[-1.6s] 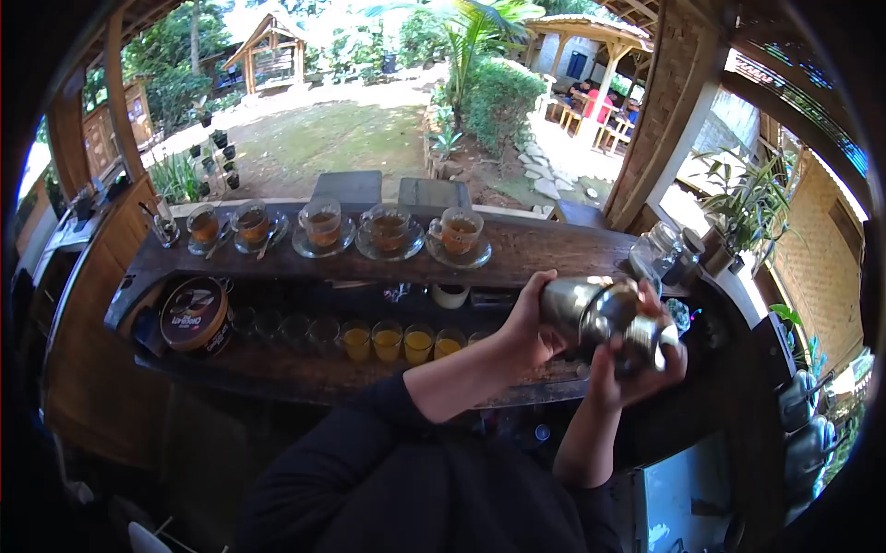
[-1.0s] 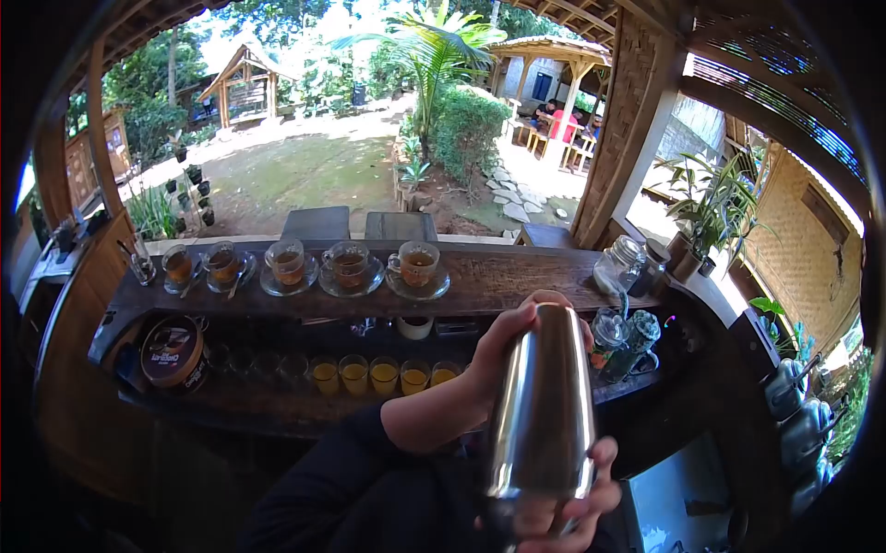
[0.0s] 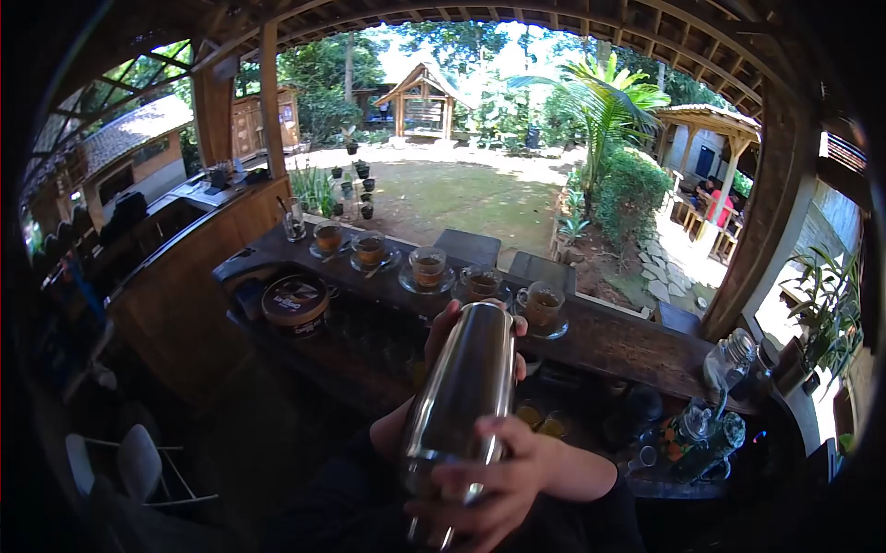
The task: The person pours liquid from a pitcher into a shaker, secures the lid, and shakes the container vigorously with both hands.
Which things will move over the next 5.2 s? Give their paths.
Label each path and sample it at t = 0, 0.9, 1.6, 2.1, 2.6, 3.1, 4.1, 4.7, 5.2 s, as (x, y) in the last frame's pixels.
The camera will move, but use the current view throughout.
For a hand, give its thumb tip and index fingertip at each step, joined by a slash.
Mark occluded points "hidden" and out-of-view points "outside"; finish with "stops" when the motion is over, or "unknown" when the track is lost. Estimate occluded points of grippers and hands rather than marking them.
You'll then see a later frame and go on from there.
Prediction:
stainless steel cocktail shaker: (461, 412) (393, 428) (401, 382) (377, 396) (386, 420) (393, 420) (414, 330) (393, 424) (379, 424)
left hand: (451, 297)/(501, 304) (369, 311)/(425, 306) (384, 331)/(420, 327) (378, 334)/(420, 333) (364, 318)/(429, 326) (371, 315)/(429, 326) (397, 315)/(425, 303) (370, 321)/(404, 315) (354, 324)/(389, 319)
right hand: (444, 496)/(427, 530) (415, 524)/(391, 535) (403, 437)/(409, 427) (385, 455)/(366, 447) (393, 507)/(359, 523) (421, 518)/(385, 538) (396, 387)/(402, 350) (415, 513)/(388, 520) (394, 493)/(388, 515)

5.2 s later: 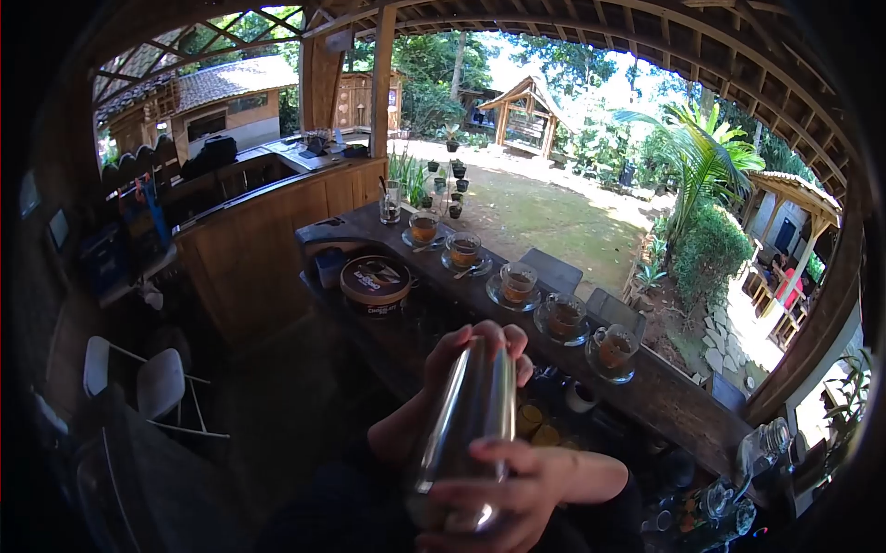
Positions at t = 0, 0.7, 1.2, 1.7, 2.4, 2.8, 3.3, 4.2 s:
stainless steel cocktail shaker: (468, 431) (518, 363) (497, 354) (452, 350) (488, 327) (480, 373) (670, 459) hidden
left hand: (464, 327)/(500, 330) (491, 339)/(516, 340) (496, 330)/(519, 333) (501, 322)/(516, 330) (492, 317)/(510, 321) (501, 336)/(525, 348) (637, 426)/(650, 441) outside
right hand: (460, 500)/(455, 522) (475, 402)/(523, 354) (458, 372)/(492, 346) (410, 375)/(405, 353) (446, 356)/(460, 329) (453, 415)/(466, 408) (646, 495)/(711, 497) unknown

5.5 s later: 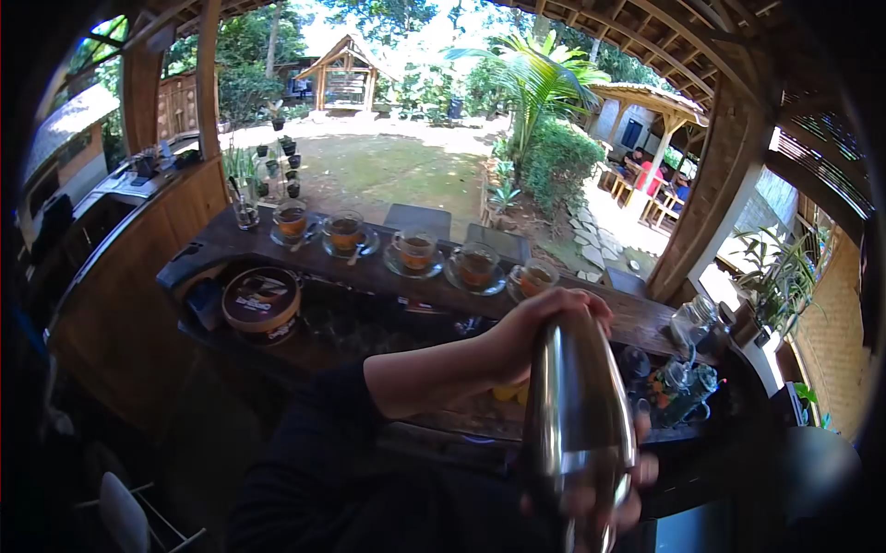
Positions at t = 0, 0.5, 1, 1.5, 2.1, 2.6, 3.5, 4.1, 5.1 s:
stainless steel cocktail shaker: (579, 422) (398, 285) (348, 259) (517, 309) (780, 457) (778, 459) (415, 313) (388, 420) outside
left hand: (580, 304)/(605, 323) (415, 218)/(452, 232) (362, 229)/(389, 228) (485, 294)/(518, 286) (770, 374)/(772, 387) (772, 374)/(775, 382) (401, 288)/(428, 271) (364, 307)/(394, 301) (617, 490)/(655, 474)
right hand: (536, 443)/(605, 454) (348, 313)/(372, 299) (314, 307)/(318, 287) (499, 361)/(549, 318) (759, 501)/(806, 490) (762, 513)/(806, 477) (410, 381)/(421, 355) (416, 514)/(407, 531) outside

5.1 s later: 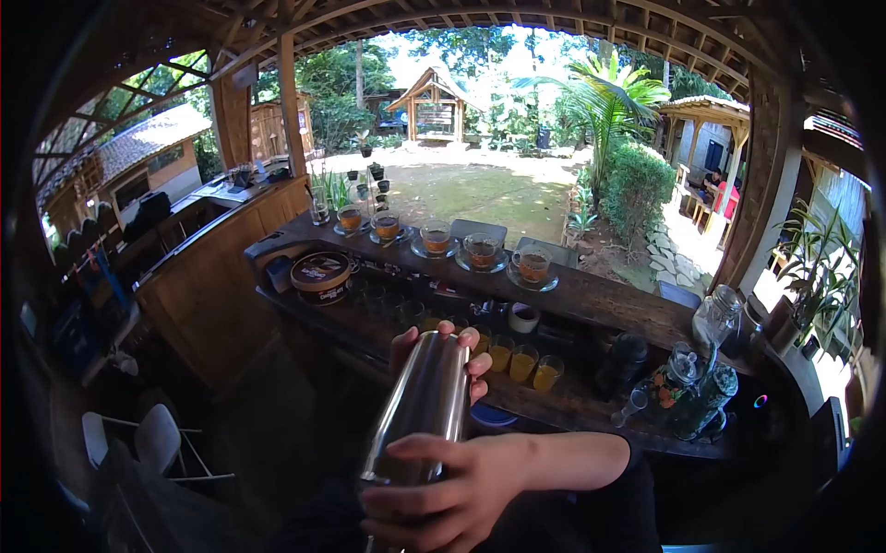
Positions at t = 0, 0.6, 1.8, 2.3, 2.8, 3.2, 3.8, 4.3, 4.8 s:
stainless steel cocktail shaker: (419, 429) (424, 321) (373, 257) (436, 281) (462, 328) (471, 353) (400, 296) (343, 274) (354, 288)
left hand: (414, 334)/(443, 327) (425, 311)/(450, 310) (389, 250)/(410, 250) (424, 282)/(446, 279) (448, 323)/(469, 315) (476, 312)/(500, 320) (427, 286)/(445, 282) (363, 237)/(374, 234) (377, 231)/(394, 231)
right hand: (423, 532)/(401, 545) (416, 362)/(422, 321) (356, 277)/(356, 242) (412, 313)/(426, 267) (446, 374)/(465, 340) (464, 385)/(479, 360) (392, 312)/(387, 280) (325, 308)/(309, 301) (332, 350)/(312, 342)

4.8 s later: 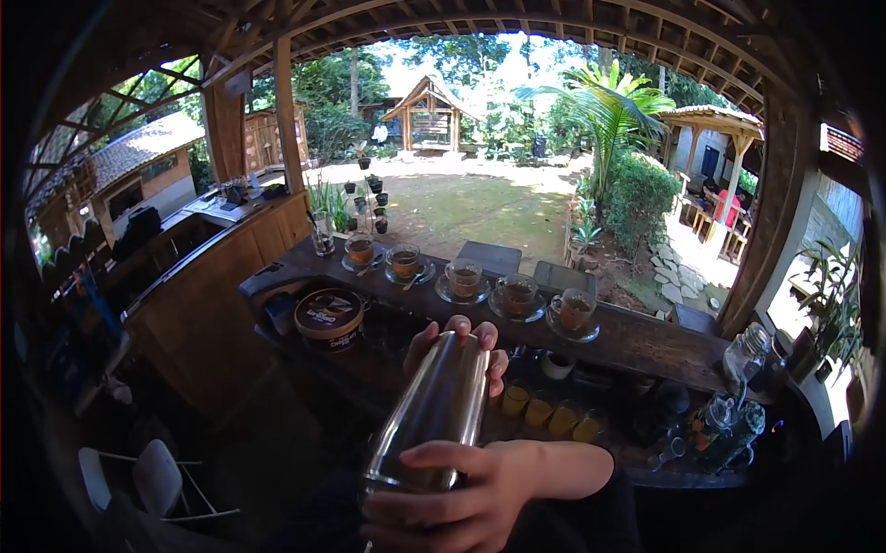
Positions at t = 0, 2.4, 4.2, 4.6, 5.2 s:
stainless steel cocktail shaker: (432, 429) (558, 332) (809, 441) (808, 417) hidden
left hand: (436, 318)/(466, 324) (521, 335)/(549, 336) (782, 391)/(782, 413) (773, 372)/(776, 402) (812, 447)/(814, 459)
right hand: (430, 531)/(402, 531) (556, 359)/(588, 309) unknown

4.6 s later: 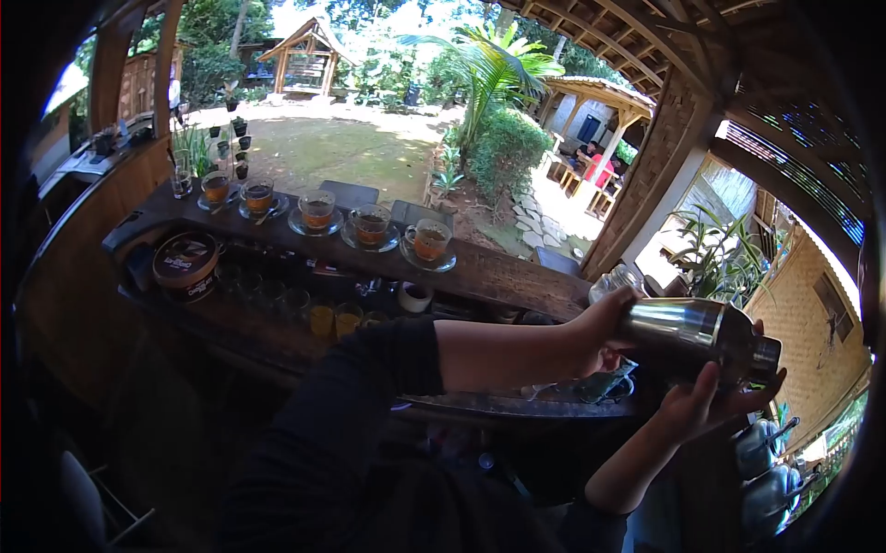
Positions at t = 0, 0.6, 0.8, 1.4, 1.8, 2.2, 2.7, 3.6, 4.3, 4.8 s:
stainless steel cocktail shaker: (696, 337) (696, 464) (714, 406) (709, 452) (666, 381) (526, 242) (215, 248) (169, 245) (232, 171) (208, 229)
left hand: (649, 292)/(655, 323) (708, 365)/(711, 379) (680, 352)/(680, 373) (732, 358)/(733, 377) (632, 284)/(641, 304) (486, 218)/(510, 231) (268, 182)/(287, 180) (200, 188)/(214, 182) (236, 187)/(260, 183) (232, 192)/(249, 188)
right hand: (707, 394)/(754, 392) (684, 437)/(742, 403) (708, 423)/(766, 417) (743, 418)/(750, 393) (644, 421)/(736, 373) (487, 272)/(570, 210) (199, 279)/(162, 268) (154, 285)/(123, 284) (199, 205)/(193, 168) (191, 252)/(169, 227)

